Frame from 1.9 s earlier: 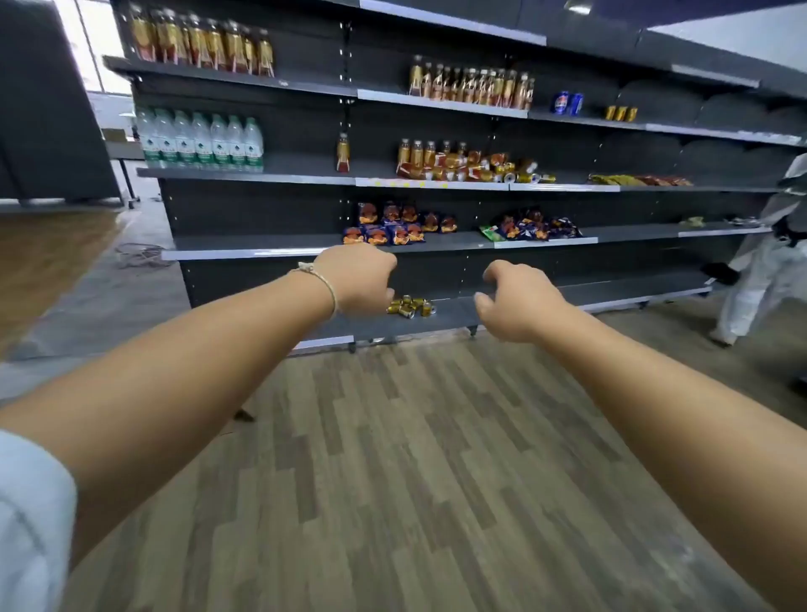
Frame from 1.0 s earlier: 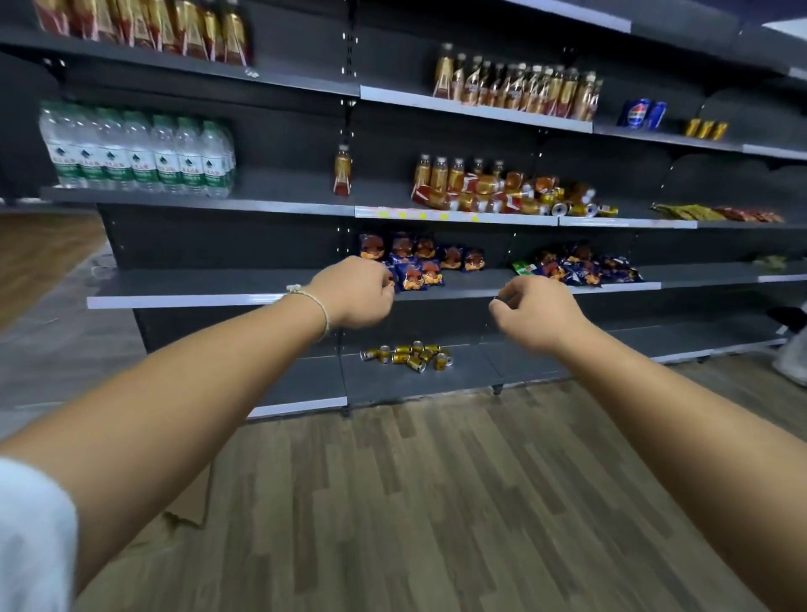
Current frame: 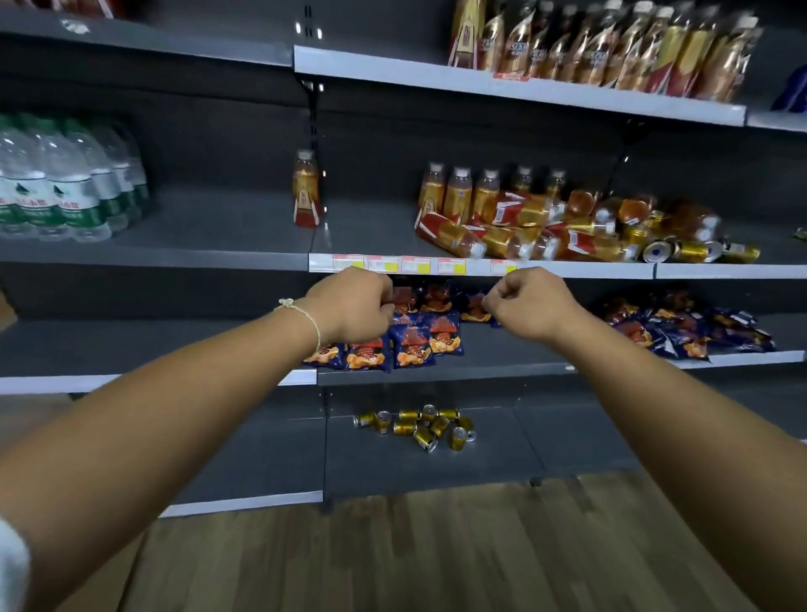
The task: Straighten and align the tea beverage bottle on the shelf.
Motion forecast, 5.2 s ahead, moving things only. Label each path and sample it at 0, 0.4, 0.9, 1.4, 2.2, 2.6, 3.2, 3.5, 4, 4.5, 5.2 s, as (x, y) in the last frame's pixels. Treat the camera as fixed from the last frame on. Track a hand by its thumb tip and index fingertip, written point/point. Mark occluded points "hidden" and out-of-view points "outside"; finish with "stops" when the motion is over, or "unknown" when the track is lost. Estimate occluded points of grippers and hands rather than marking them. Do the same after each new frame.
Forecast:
amber tea bottle with red and gold label: (450, 236) (450, 236) (442, 229) (445, 232) (400, 204) (375, 205) (356, 197) (351, 195) (346, 193) (336, 188) (340, 187)
left hand: (391, 302)/(387, 304) (376, 248)/(375, 249) (395, 229)/(394, 229) (423, 225)/(424, 219) (405, 220)/(400, 196) (384, 212)/(376, 196) (361, 202)/(353, 191) (336, 191)/(331, 188) (318, 212)/(304, 195) stops
right hand: (485, 297)/(490, 313) (440, 251)/(442, 259) (448, 235)/(459, 229) (452, 246)/(468, 241) (399, 203)/(399, 164) (378, 187)/(385, 180) (351, 225)/(357, 204) (334, 220)/(352, 210) (335, 223)/(347, 206) (328, 219)/(339, 206) (335, 219)/(345, 203)

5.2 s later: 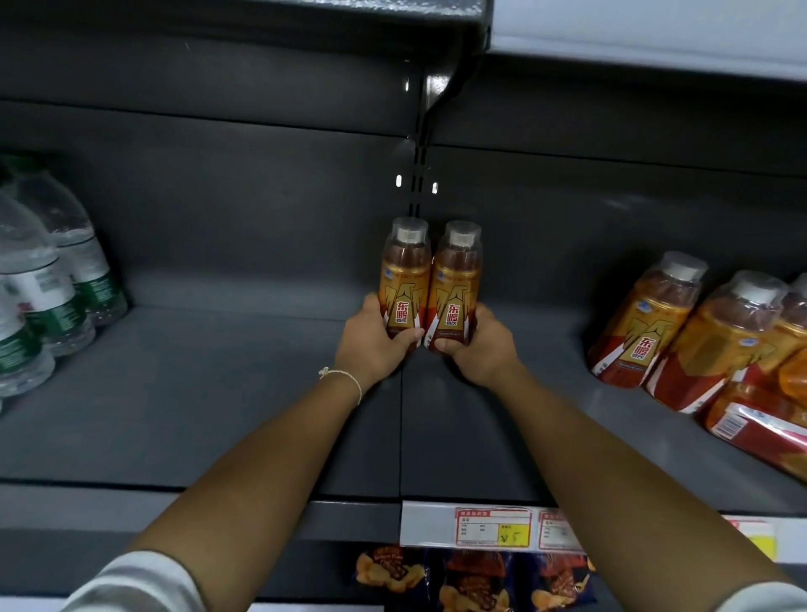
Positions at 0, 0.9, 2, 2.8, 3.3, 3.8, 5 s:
amber tea bottle with red and gold label: (646, 321) (646, 321) (659, 320) (572, 314) (527, 298) (508, 290) (504, 291)
left hand: (420, 331)/(391, 308) (559, 312)/(552, 297) (651, 367)/(622, 309) (546, 360)/(518, 313) (486, 377)/(495, 353) (489, 388)/(489, 332) (515, 367)/(520, 331)
right hand: (438, 343)/(456, 309) (578, 330)/(580, 314) (676, 395)/(676, 362) (547, 374)/(563, 342) (504, 355)/(522, 327) (494, 353)/(504, 322) (540, 328)/(551, 300)

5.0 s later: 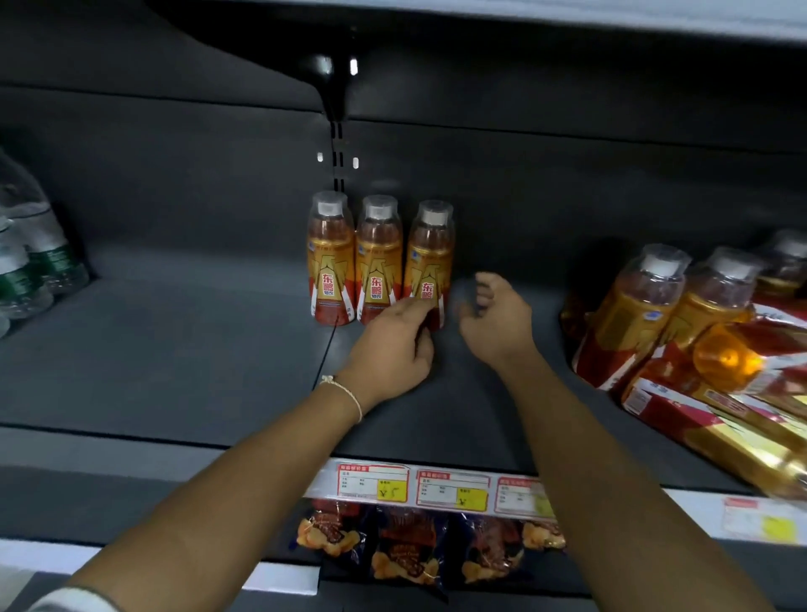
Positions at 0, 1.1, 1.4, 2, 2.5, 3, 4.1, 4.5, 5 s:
amber tea bottle with red and gold label: (630, 317) (627, 307) (575, 308) (517, 291) (492, 273) (478, 269) stops
amber tea bottle with red and gold label: (709, 297) (709, 297) (709, 297) (709, 297) (709, 297) (709, 297) (709, 297) (702, 307) (677, 296)
left hand: (423, 336)/(433, 303) (647, 341)/(618, 316) (586, 330)/(564, 281) (488, 316)/(485, 284) (450, 348)/(468, 312) (454, 354)/(456, 302) (550, 320)/(555, 267) (673, 323)/(649, 276) (673, 320)/(648, 278)
right hand: (461, 302)/(478, 275) (660, 285)/(687, 246) (628, 306)/(637, 262) (503, 340)/(523, 311) (479, 328)/(490, 296) (481, 329)/(482, 293) (590, 285)/(584, 259) (745, 261)/(742, 241) (690, 266)/(703, 248)

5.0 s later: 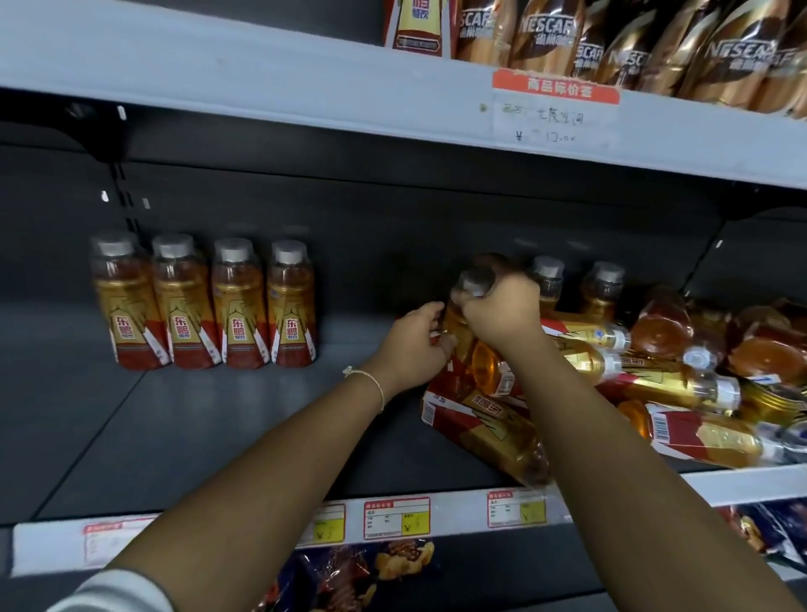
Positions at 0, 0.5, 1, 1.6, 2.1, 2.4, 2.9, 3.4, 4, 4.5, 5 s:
amber tea bottle with red and gold label: (464, 315) (392, 333) (358, 330) (357, 322) (345, 307) (343, 301) (341, 301) stops
amber tea bottle with red and gold label: (561, 362) (561, 362) (561, 362) (561, 362) (561, 362) (561, 362) (561, 362) (561, 362) (561, 362) (543, 372) (526, 341)
left hand: (453, 337)/(440, 301) (402, 344)/(388, 303) (371, 356)/(348, 300) (310, 351)/(325, 327) (312, 373)/(320, 335) (313, 373)/(323, 340) (309, 379)/(320, 339) (300, 360)/(315, 326) (497, 359)/(489, 315) (536, 393)/(511, 329) (512, 370)/(479, 308)
right hand: (454, 290)/(467, 274) (394, 275)/(407, 232) (365, 290)/(378, 262) (350, 379)/(362, 354) (344, 360)/(350, 341) (343, 357)/(348, 341) (336, 356)/(347, 344) (356, 359)/(364, 326) (546, 331)/(538, 293) (586, 363)/(580, 337) (572, 344)/(596, 339)

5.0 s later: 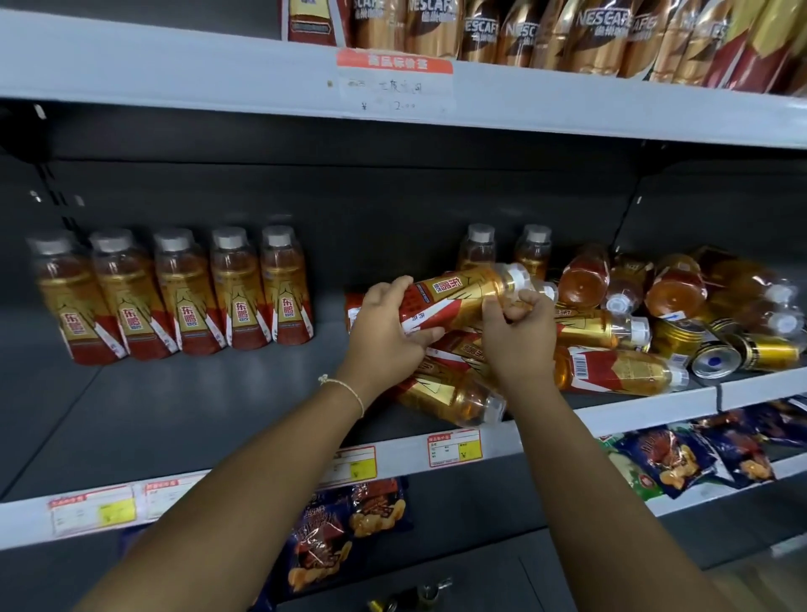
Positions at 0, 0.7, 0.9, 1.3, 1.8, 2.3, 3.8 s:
amber tea bottle with red and gold label: (451, 299) (243, 308) (181, 330) (72, 341) (42, 338) (51, 329) (50, 324)
left hand: (440, 326)/(407, 273) (244, 371)/(222, 315) (176, 381)/(175, 333) (83, 391)/(73, 339) (46, 393)/(45, 348) (52, 382)/(52, 345) (14, 363)/(8, 368)
right hand: (490, 297)/(514, 291) (239, 326)/(293, 289) (178, 357)/(220, 298) (71, 373)/(112, 303) (62, 402)/(86, 354) (70, 392)/(88, 351) (99, 359)/(124, 329)

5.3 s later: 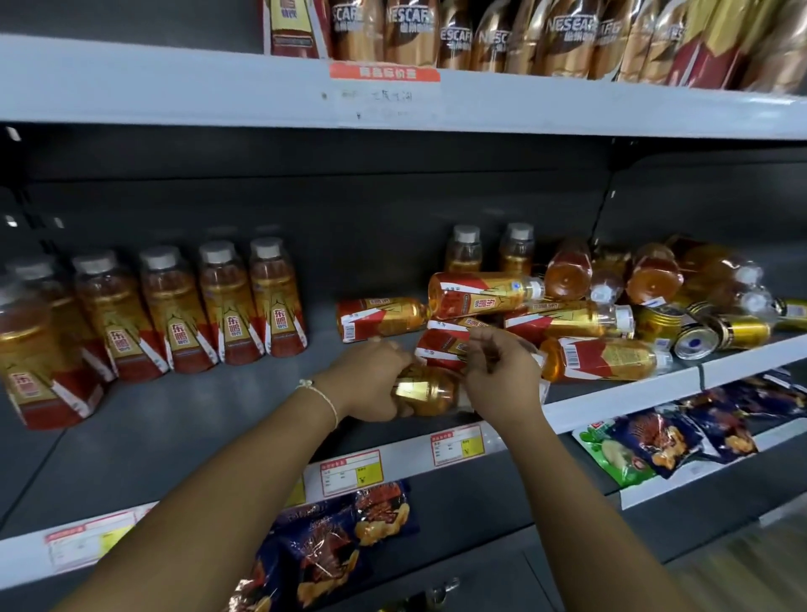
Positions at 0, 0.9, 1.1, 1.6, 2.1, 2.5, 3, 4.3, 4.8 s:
amber tea bottle with red and gold label: (426, 390) (225, 344) (197, 345) (150, 348) (113, 344) (106, 342) stops
amber tea bottle with red and gold label: (448, 353) (448, 353) (448, 353) (448, 353) (448, 353) (448, 353) (448, 353) (470, 367) (380, 355)
left hand: (412, 410)/(419, 365) (258, 358)/(202, 333) (216, 350)/(175, 336) (86, 386)/(97, 357) (57, 410)/(72, 372) (55, 409)/(68, 368) (72, 404)/(95, 373) (439, 383)/(450, 334) (381, 394)/(374, 328)
right hand: (475, 343)/(471, 329) (232, 409)/(244, 372) (206, 405)/(214, 368) (162, 399)/(178, 354) (131, 397)/(148, 354) (125, 395)/(140, 352) (137, 390)/(161, 348) (467, 381)/(476, 347) (374, 374)/(369, 319)

